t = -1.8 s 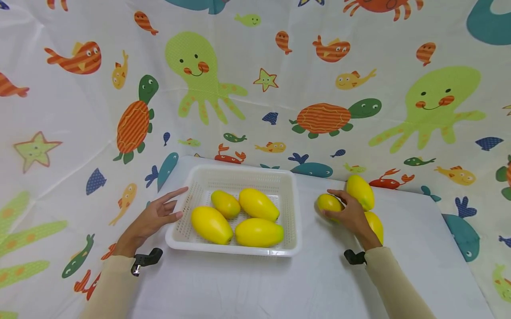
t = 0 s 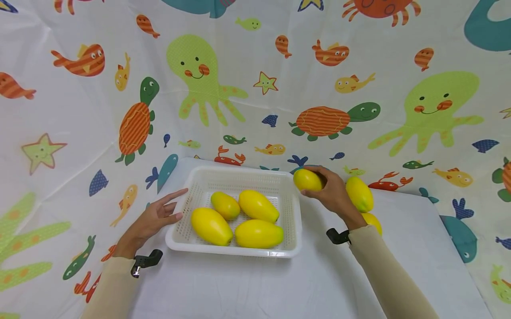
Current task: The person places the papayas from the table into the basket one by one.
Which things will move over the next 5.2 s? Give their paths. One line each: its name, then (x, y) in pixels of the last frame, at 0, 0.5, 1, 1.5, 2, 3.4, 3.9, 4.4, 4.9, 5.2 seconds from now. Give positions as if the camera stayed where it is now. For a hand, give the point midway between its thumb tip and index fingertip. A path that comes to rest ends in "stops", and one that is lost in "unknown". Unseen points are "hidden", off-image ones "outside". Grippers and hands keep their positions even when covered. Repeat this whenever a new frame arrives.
small yellow papaya: (307, 182) (290, 175) (270, 174) (254, 176) (239, 179) (224, 186) (220, 193) stops
right hand: (299, 180) (281, 174) (260, 173) (243, 175) (228, 179) (215, 183) (218, 187) (224, 179) (254, 165) (279, 160)

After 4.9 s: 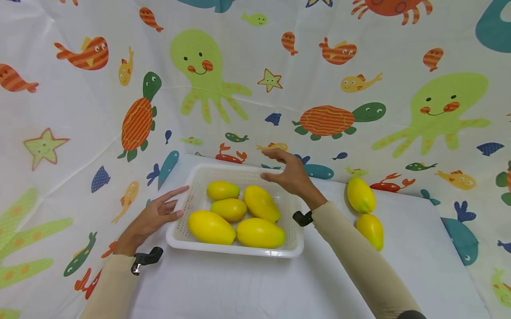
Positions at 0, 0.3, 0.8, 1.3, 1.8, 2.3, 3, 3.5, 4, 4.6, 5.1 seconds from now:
large yellow papaya: (361, 195) (361, 195) (361, 195) (361, 195) (361, 195) (361, 195) (361, 193) (361, 197) (357, 198) (348, 186) (338, 179)
right hand: (257, 164) (283, 159) (316, 160) (339, 165) (350, 171) (355, 178) (358, 189) (356, 193) (352, 193) (342, 181) (332, 175)

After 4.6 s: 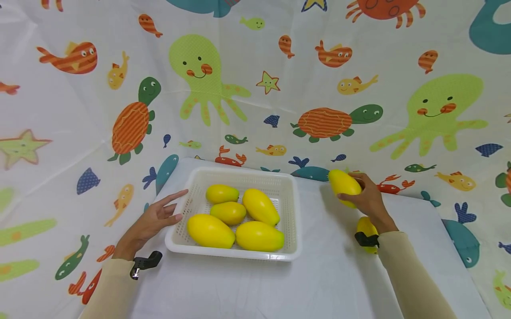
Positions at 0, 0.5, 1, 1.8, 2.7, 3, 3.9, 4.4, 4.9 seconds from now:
large yellow papaya: (345, 188) (334, 181) (319, 178) (291, 180) (272, 192) (271, 191) stops
right hand: (340, 184) (330, 177) (315, 175) (285, 178) (267, 191) (266, 191) (270, 188) (272, 188) (286, 188)

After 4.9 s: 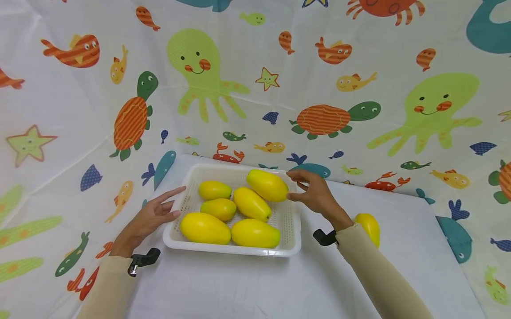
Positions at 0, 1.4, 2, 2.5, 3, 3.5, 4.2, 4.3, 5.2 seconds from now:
medium yellow papaya: (367, 231) (367, 231) (367, 231) (359, 238) (348, 229) (331, 215) (291, 205) (285, 205) (273, 208)
right hand: (284, 185) (362, 212) (364, 224) (356, 230) (344, 220) (326, 205) (283, 198) (277, 198) (264, 205)

